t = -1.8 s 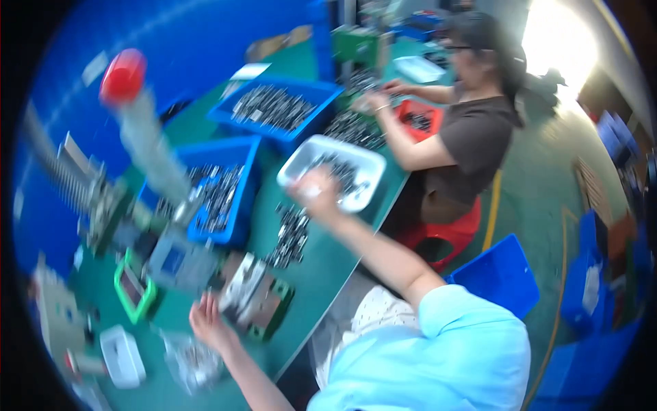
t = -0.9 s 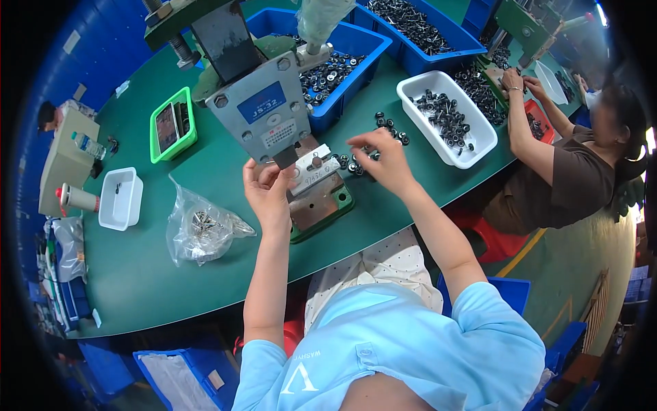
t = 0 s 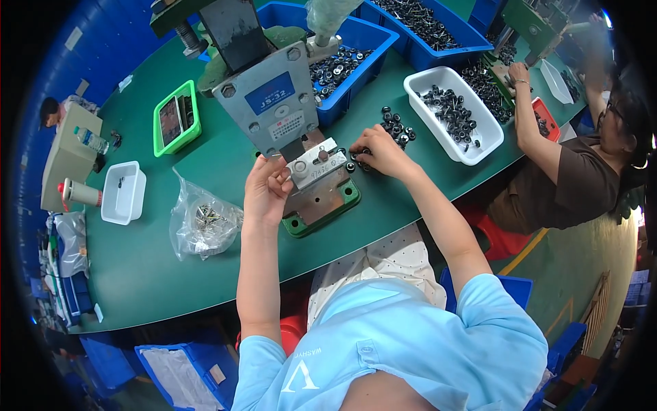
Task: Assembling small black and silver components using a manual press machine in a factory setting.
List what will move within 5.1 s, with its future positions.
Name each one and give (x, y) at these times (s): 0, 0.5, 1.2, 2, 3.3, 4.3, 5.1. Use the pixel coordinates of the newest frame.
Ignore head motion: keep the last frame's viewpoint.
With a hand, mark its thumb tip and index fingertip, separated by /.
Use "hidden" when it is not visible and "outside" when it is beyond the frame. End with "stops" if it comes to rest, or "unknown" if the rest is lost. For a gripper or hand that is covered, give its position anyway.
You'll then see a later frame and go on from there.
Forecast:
plastic-wrapped press lever with red knob: (326, 17) (326, 17) (347, 43) (395, 112) (341, 12) (341, 12) outside
small round black component: (354, 155) (298, 166) (303, 164) (302, 167) hidden hidden hidden
left hand: (278, 159)/(272, 151) (279, 172)/(277, 164) (304, 168)/(290, 157) (279, 161)/(287, 161) (300, 160)/(300, 159) (303, 170)/(297, 162) (303, 173)/(295, 162)
right hand: (360, 158)/(355, 151) (305, 171)/(303, 159) unknown

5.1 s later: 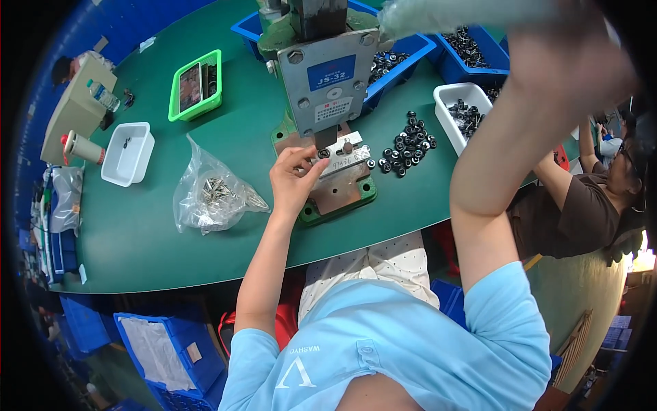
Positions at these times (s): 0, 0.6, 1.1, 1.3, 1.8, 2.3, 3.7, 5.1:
plastic-wrapped press lever with red knob: (472, 14) (449, 123) (406, 8) (410, 7) (409, 7) (403, 0) stops
small round black component: hidden hidden hidden hidden hidden hidden (390, 140) (342, 152)
left hand: (325, 161)/(318, 148) (303, 144)/(317, 145) (310, 116)/(325, 119) (324, 119)/(341, 115) (303, 126)/(308, 115) (296, 130)/(302, 133) (321, 144)/(312, 134) (285, 137)/(289, 131)

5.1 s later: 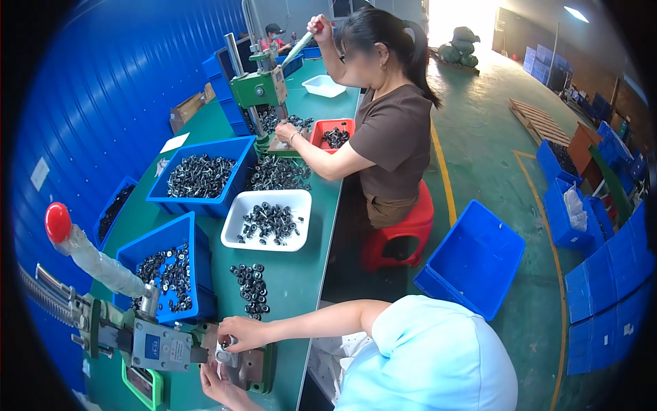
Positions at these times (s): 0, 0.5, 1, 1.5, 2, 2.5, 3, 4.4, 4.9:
plastic-wrapped press lever with red knob: (97, 262) (97, 262) (97, 262) (148, 225) (168, 346) (147, 227) (127, 279) stops
left hand: (201, 366)/(201, 360) (218, 372)/(216, 366) (227, 357)/(222, 354) (225, 350)/(214, 348) (213, 360)/(214, 355) (189, 373)/(193, 368) (228, 365)/(226, 360) (226, 361)/(218, 358) (232, 352)/(223, 350)
right hand: (231, 351)/(226, 343) (237, 341)/(226, 334) (232, 344)/(216, 333) (110, 128)/(103, 133) (287, 321)/(280, 326) (177, 115)/(168, 117) (224, 344)/(218, 341) (223, 339)/(219, 337) (175, 280)/(172, 278)

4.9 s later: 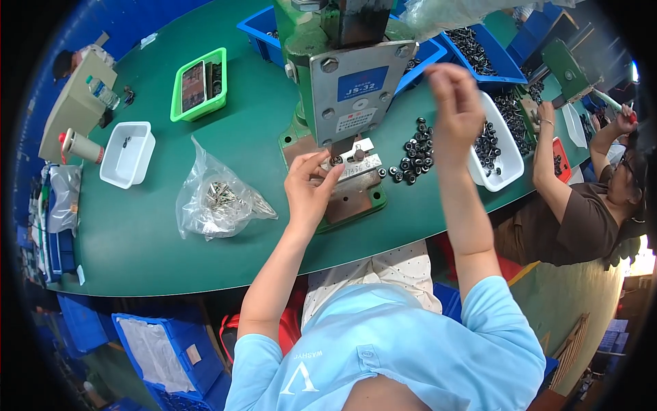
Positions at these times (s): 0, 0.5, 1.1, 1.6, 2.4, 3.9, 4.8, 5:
plastic-wrapped press lever with red knob: (452, 12) (468, 67) (477, 136) (438, 6) (414, 14) (471, 12) (520, 58) (454, 10)
small round black component: (336, 160) (323, 165) (335, 162) (335, 162) hidden hidden hidden hidden
left hand: (340, 169)/(333, 158) (317, 174)/(301, 162) (318, 154)/(324, 154) (317, 138)/(323, 143) (334, 156)/(335, 156) (321, 167)/(320, 158) (286, 147)/(304, 148) (238, 163)/(253, 155)

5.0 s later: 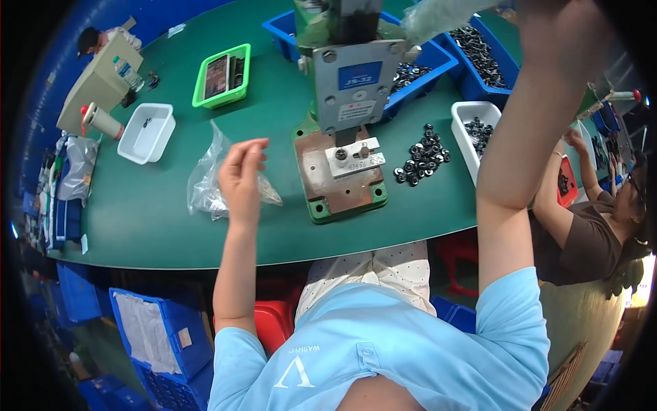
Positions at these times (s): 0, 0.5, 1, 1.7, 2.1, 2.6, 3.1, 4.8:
plastic-wrapped press lever with red knob: (447, 14) outside stops
handful of silver pins: hidden hidden hidden hidden (213, 162) (312, 147) (321, 142) (318, 140)
left hand: (250, 147)/(265, 143) (220, 178)/(225, 170) (213, 179)/(217, 177) (214, 178)/(214, 177) (218, 170)/(216, 165) (319, 148)/(322, 149) (327, 142)/(334, 138) (324, 148)/(326, 110)

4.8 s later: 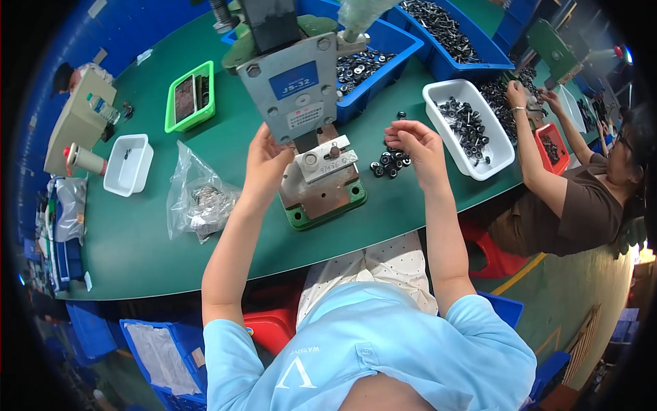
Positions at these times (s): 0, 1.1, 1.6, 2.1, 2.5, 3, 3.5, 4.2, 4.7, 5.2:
small round black component: hidden hidden hidden hidden hidden hidden hidden hidden (378, 164) (343, 181)
handful of silver pins: (285, 147) hidden hidden hidden hidden hidden hidden hidden hidden (285, 180)
left hand: (292, 154)/(289, 115) (271, 150)/(286, 136) (266, 122)/(274, 118) (262, 135)/(270, 133) (283, 186)/(270, 180) (275, 202)/(258, 192) (297, 216)/(282, 205) (317, 217)/(312, 203) (326, 219)/(329, 202) (287, 185)/(290, 166)
right hand: (399, 132)/(391, 125) (363, 156)/(365, 149) (364, 144)/(363, 144) (355, 147)/(355, 144) (349, 151)/(349, 151) (362, 161)/(364, 161) (365, 166)/(370, 151) (372, 169)/(374, 160) (380, 172)/(381, 159) (348, 191)/(339, 176)

